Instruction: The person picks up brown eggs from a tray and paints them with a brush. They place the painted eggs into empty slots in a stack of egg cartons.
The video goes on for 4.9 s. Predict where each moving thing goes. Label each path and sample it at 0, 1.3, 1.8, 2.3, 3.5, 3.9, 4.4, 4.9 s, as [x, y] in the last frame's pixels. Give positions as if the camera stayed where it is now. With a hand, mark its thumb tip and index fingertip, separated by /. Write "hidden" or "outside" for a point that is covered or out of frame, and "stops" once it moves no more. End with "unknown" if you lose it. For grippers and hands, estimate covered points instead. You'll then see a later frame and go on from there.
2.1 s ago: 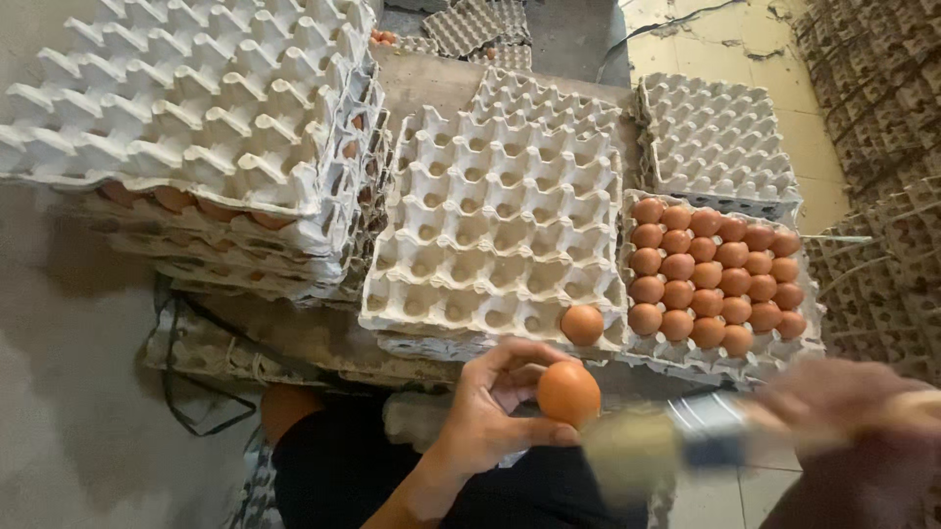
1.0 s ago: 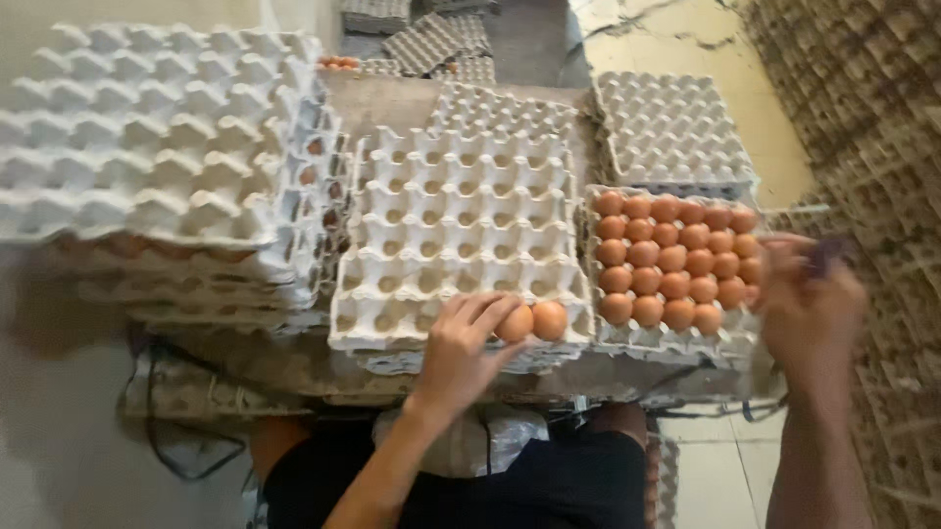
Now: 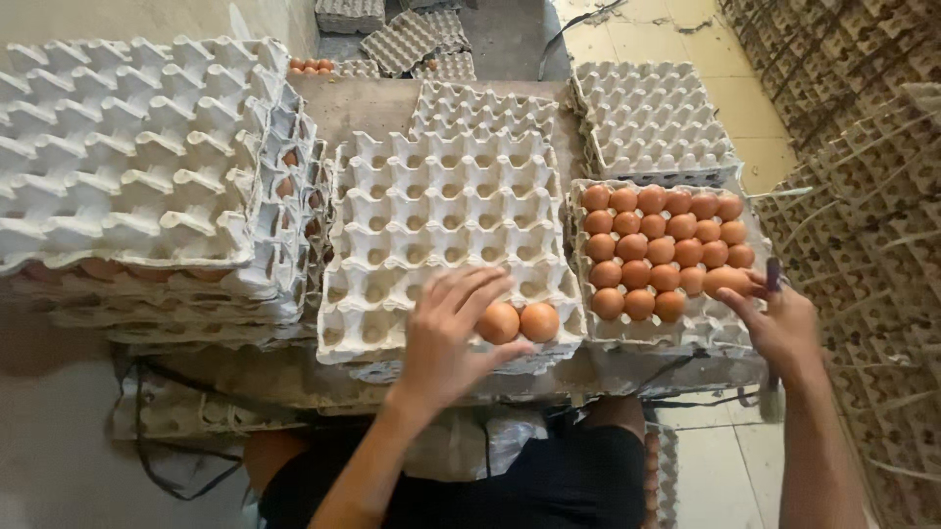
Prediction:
paintbrush with purple-tipped wooden handle: [772, 341] [647, 355] [609, 372] [617, 322] [698, 293] [714, 354] [632, 399] [659, 369]
brown egg: [726, 284] [513, 397] [502, 395] [509, 398] [458, 322] [448, 323] stops
brown egg: [669, 306] [669, 306] [669, 306] hidden [671, 300] [644, 319] [494, 384] [500, 405]
left hand: [532, 355]/[510, 289] [540, 441]/[512, 368] [534, 418]/[503, 367] [541, 424]/[502, 366] [460, 349]/[464, 308] [526, 394]/[505, 308] [501, 424]/[481, 360] [506, 443]/[503, 368]
right hand: [717, 303]/[734, 286] [751, 371]/[717, 363] [688, 353]/[656, 349] [692, 335]/[672, 335] [667, 314]/[685, 292] [662, 361]/[666, 300] [575, 394]/[560, 338] [729, 354]/[702, 346]

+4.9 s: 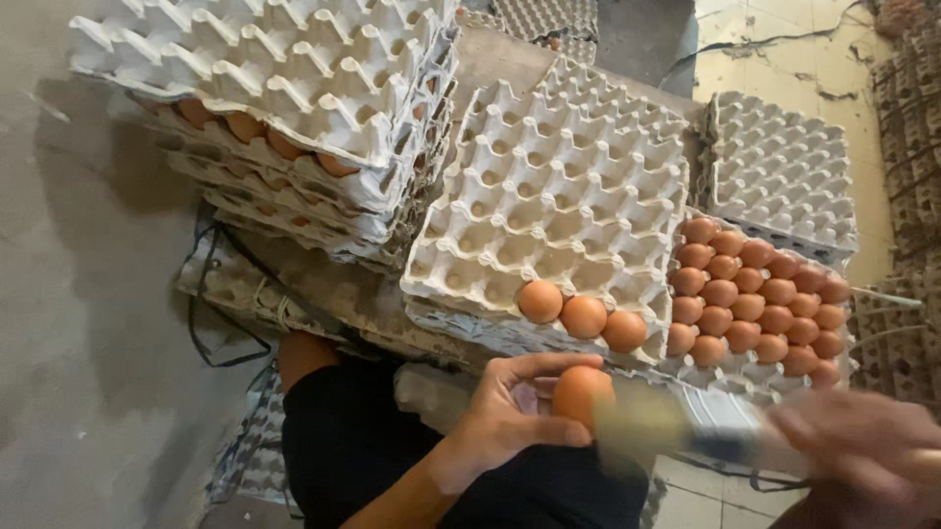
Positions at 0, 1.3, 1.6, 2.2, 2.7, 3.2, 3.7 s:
paintbrush with purple-tipped wooden handle: [720, 426] [755, 349] [894, 391] [744, 348] [732, 345] [758, 353] [684, 469]
brown egg: [582, 398] [575, 385] [495, 294] stops
brown egg: [709, 351] [709, 351] [709, 351] [705, 351] [706, 350] [731, 348] [614, 396]
left hand: [585, 438]/[592, 364] [591, 401]/[569, 352] [524, 322]/[497, 278] [511, 342]/[510, 277] [496, 342]/[496, 284] [527, 358]/[526, 256] [575, 394]/[616, 376]
right hand: [812, 441]/[776, 421] [807, 380]/[779, 371] [858, 352]/[839, 340] [704, 364]/[726, 345] [692, 363]/[718, 368] [716, 364]/[751, 350] [620, 437]/[647, 394]

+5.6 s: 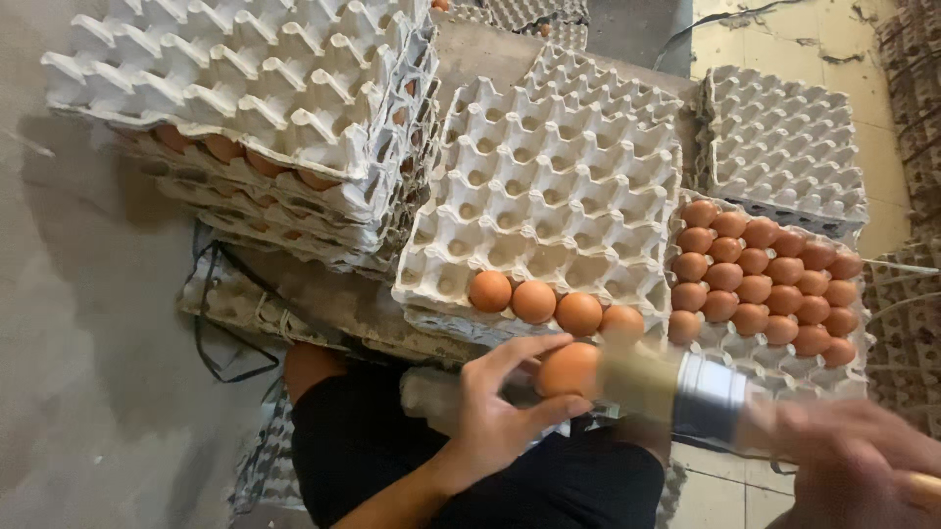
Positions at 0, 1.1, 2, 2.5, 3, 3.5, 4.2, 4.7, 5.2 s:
paintbrush with purple-tipped wooden handle: [720, 406] [737, 325] [785, 333] [694, 458] [807, 515] [718, 447] [717, 511] [734, 411] [823, 360]
brown egg: [570, 375] [448, 275] stops
brown egg: [682, 326] [682, 326] [717, 310] [589, 400] [573, 403] [569, 430] [576, 411] [588, 420] [615, 293]
left hand: [586, 415]/[569, 352] [462, 307]/[461, 261] [471, 310]/[458, 248] [566, 393]/[599, 369] [585, 445]/[591, 377] [543, 428]/[600, 422] [537, 409]/[602, 386] [583, 462]/[616, 380] [645, 334]/[626, 277]
right hand: [819, 445]/[786, 409] [695, 339]/[724, 352] [704, 338]/[743, 319] [621, 450]/[629, 385] [882, 465]/[871, 480] [863, 448]/[805, 424] [823, 462]/[813, 468] [890, 484]/[834, 463] [809, 333]/[813, 327]

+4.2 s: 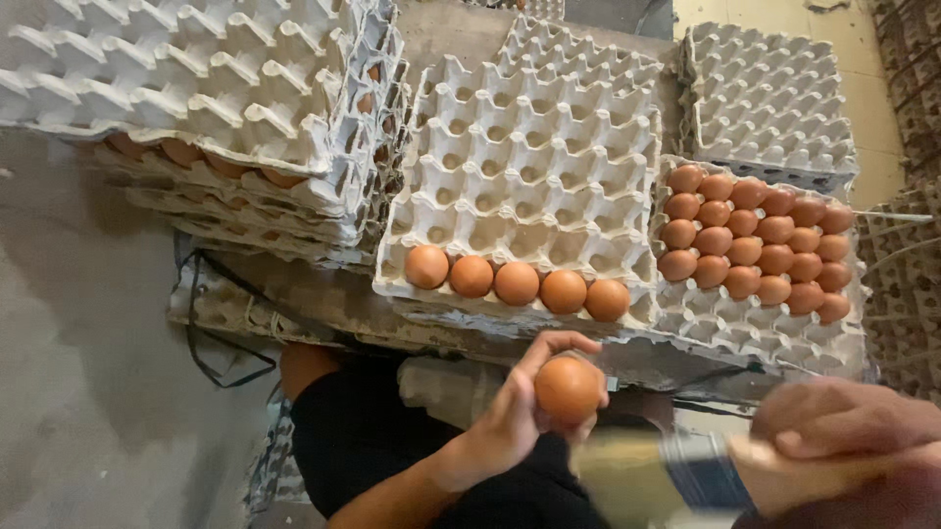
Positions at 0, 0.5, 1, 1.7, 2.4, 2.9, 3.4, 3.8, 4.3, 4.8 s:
paintbrush with purple-tipped wooden handle: [718, 473] [726, 373] [817, 314] [856, 282] [877, 285] [735, 307] [784, 372] [772, 329] [782, 333] [842, 301]
brown egg: [568, 388] [581, 395] [599, 265] [616, 242] [613, 244] stops
brown egg: [832, 307] [832, 307] [832, 303] [831, 299] [840, 298] [650, 281] [576, 308] [593, 349] [601, 358] [544, 219]
left hand: [526, 389]/[593, 360] [577, 438]/[607, 353] [632, 304]/[609, 247] [622, 286]/[622, 243] [634, 272]/[616, 245] [674, 356]/[678, 262] [610, 357]/[583, 288] [621, 393]/[612, 318] [620, 405]/[599, 330] [559, 253]/[534, 214]
right hand: [819, 416]/[811, 423] [885, 432]/[829, 416] [802, 288]/[806, 282] [821, 300]/[839, 309] [830, 302]/[832, 304] [665, 320]/[670, 263] [841, 379]/[820, 363] outside/[854, 355] outside/[859, 353] [825, 305]/[848, 283]

